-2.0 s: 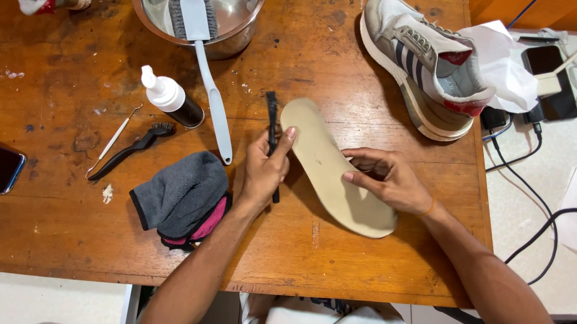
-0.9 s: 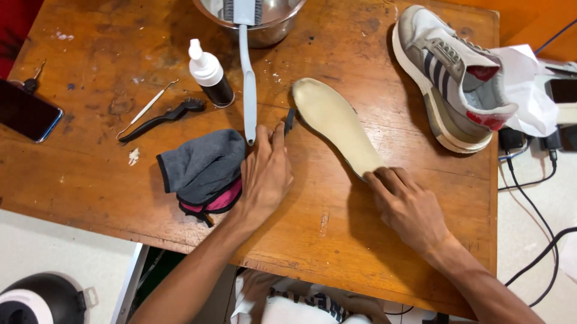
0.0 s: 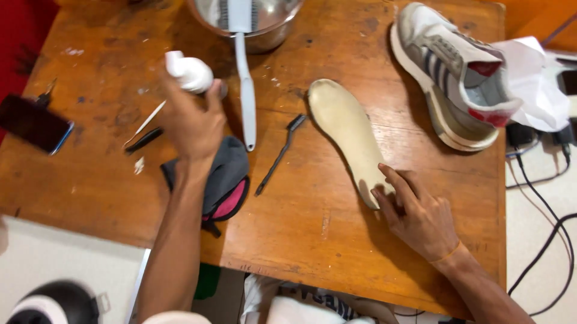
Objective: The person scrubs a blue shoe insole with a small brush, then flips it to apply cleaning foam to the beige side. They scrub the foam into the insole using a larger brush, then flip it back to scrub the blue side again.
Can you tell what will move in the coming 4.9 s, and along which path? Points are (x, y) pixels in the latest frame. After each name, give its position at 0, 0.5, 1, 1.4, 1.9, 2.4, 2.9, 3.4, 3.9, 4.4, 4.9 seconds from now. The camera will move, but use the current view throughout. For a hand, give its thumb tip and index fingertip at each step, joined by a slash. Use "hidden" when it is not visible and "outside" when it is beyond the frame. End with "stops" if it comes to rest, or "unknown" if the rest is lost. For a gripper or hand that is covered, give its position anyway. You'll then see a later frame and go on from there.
beige shoe insole: (354, 142) (355, 140) (356, 142) (355, 140) (361, 144) (358, 144) (357, 143) (359, 140) (360, 139) (362, 135) (365, 136)
foam pump bottle: (195, 77) (350, 195) (354, 196) (348, 178) (343, 152) (327, 127) (294, 74) (283, 75) (285, 84) stops
large pale blue scrub brush: (243, 65) (243, 65) (243, 65) (243, 65) (243, 65) (243, 65) (243, 65) (243, 65) (243, 65) (225, 47) (243, 51)
left hand: (216, 82)/(167, 59) (362, 218)/(381, 171) (360, 212)/(383, 173) (355, 189)/(378, 147) (347, 168)/(366, 124) (330, 144)/(342, 105) (310, 79)/(283, 33) (302, 76)/(271, 48) (264, 53)/(241, 21) (228, 56)/(218, 31) (247, 24)/(248, 20)
right hand: (376, 191)/(381, 168) (376, 216)/(387, 167) (378, 215)/(386, 171) (376, 217)/(387, 172) (375, 217)/(388, 172) (374, 216)/(388, 172) (372, 218)/(391, 165) (361, 210)/(383, 177) (363, 209)/(385, 174) (368, 207)/(388, 176) (369, 207)/(391, 175)

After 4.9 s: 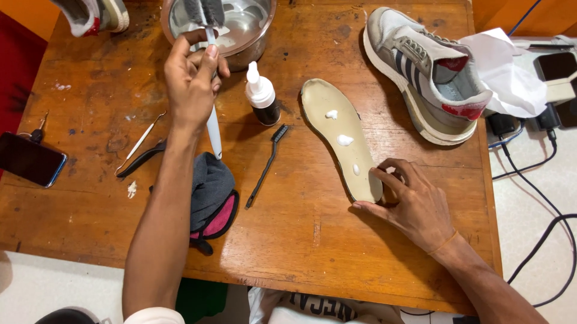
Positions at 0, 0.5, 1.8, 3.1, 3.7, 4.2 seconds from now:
beige shoe insole: (344, 140) (343, 136) (340, 133) stops
large pale blue scrub brush: (212, 72) (291, 181) (288, 165) (286, 163) (301, 184) (307, 166)
left hand: (214, 46)/(214, 42) (320, 190)/(348, 170) (324, 171)/(343, 146) (309, 169)/(330, 143) (322, 191)/(356, 160) (317, 184)/(364, 152)
right hand: (356, 209)/(374, 175) (363, 210)/(369, 157) (362, 215)/(387, 137) (368, 209)/(373, 158) (365, 208)/(380, 165) (368, 209)/(374, 187)

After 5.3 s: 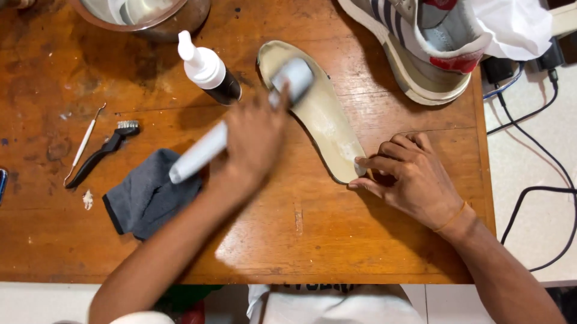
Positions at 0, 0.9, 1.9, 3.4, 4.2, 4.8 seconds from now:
beige shoe insole: (316, 112) (323, 107) (316, 102) (323, 132) (325, 123) (322, 124)
large pale blue scrub brush: (242, 121) (240, 152) (278, 153) (252, 159) (257, 108) (247, 103)
left hand: (268, 110)/(286, 81) (273, 142)/(293, 115) (312, 160)/(336, 127) (286, 156)/(318, 128) (288, 97)/(309, 72) (264, 90)/(293, 52)
right hand: (351, 188)/(359, 163) (356, 189)/(358, 160) (370, 175)/(369, 131) (350, 186)/(343, 175) (341, 190)/(345, 179) (344, 189)/(345, 178)

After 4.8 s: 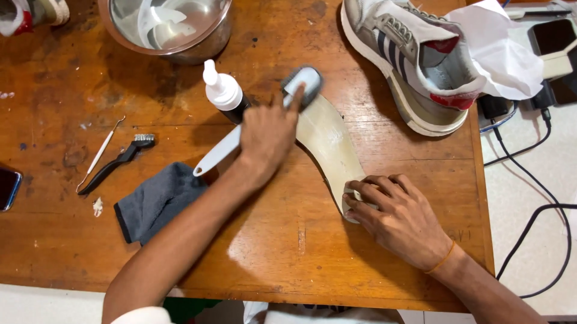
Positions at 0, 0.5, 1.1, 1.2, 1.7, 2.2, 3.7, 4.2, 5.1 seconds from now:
large pale blue scrub brush: (258, 124) (290, 174) (265, 149) (256, 138) (271, 169) (252, 165) (260, 128) (281, 150) (287, 167)
left hand: (275, 114)/(304, 81) (307, 183)/(349, 146) (289, 140)/(300, 101) (279, 128)/(288, 91) (288, 167)/(317, 125) (276, 151)/(293, 123) (284, 113)/(297, 82) (297, 147)/(327, 125) (300, 162)/(338, 125)

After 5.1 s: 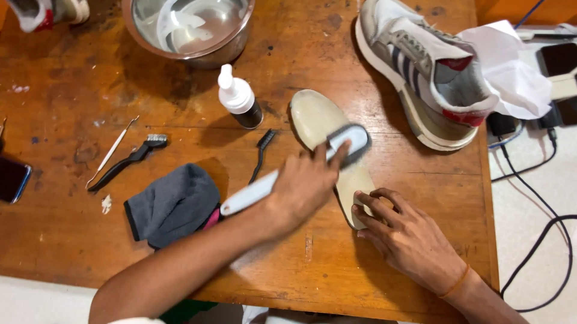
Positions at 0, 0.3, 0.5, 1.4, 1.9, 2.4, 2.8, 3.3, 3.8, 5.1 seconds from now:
large pale blue scrub brush: (297, 174) (302, 179) (276, 140) (255, 143) (272, 192) (258, 142) (278, 139) (279, 137) (288, 182) (261, 132)
left hand: (310, 169)/(349, 135) (322, 177)/(357, 143) (298, 131)/(312, 99) (278, 133)/(289, 96) (297, 182)/(317, 148) (280, 126)/(291, 96) (302, 132)/(313, 95) (300, 131)/(322, 105) (312, 175)/(336, 148) (284, 122)/(294, 86)

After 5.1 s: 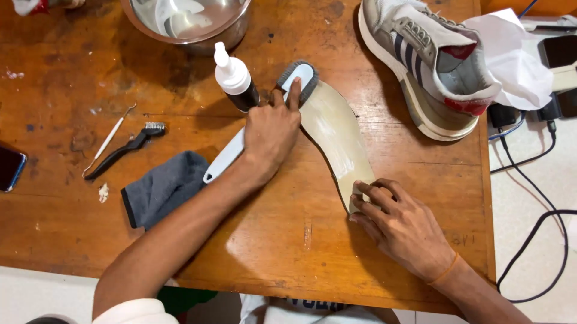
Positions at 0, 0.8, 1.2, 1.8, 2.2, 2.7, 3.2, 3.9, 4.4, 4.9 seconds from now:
large pale blue scrub brush: (261, 122) (295, 147) (281, 138) (263, 159) (269, 154) (263, 161) (290, 146) (285, 165) (272, 138) (275, 150)
left hand: (284, 113)/(295, 77) (325, 146)/(348, 112) (302, 133)/(329, 113) (285, 151)/(312, 114) (295, 142)/(311, 125) (293, 154)/(306, 118) (317, 146)/(337, 112) (311, 161)/(329, 139) (294, 131)/(317, 100) (297, 147)/(315, 112)
right hand: (351, 216)/(355, 203) (351, 216)/(356, 201) (350, 215)/(356, 204) (352, 216)/(355, 200) (351, 214)/(355, 202) (351, 213)/(355, 200) (351, 215)/(353, 199) (351, 215)/(354, 200) (354, 214)/(356, 202) (369, 123)/(366, 106)

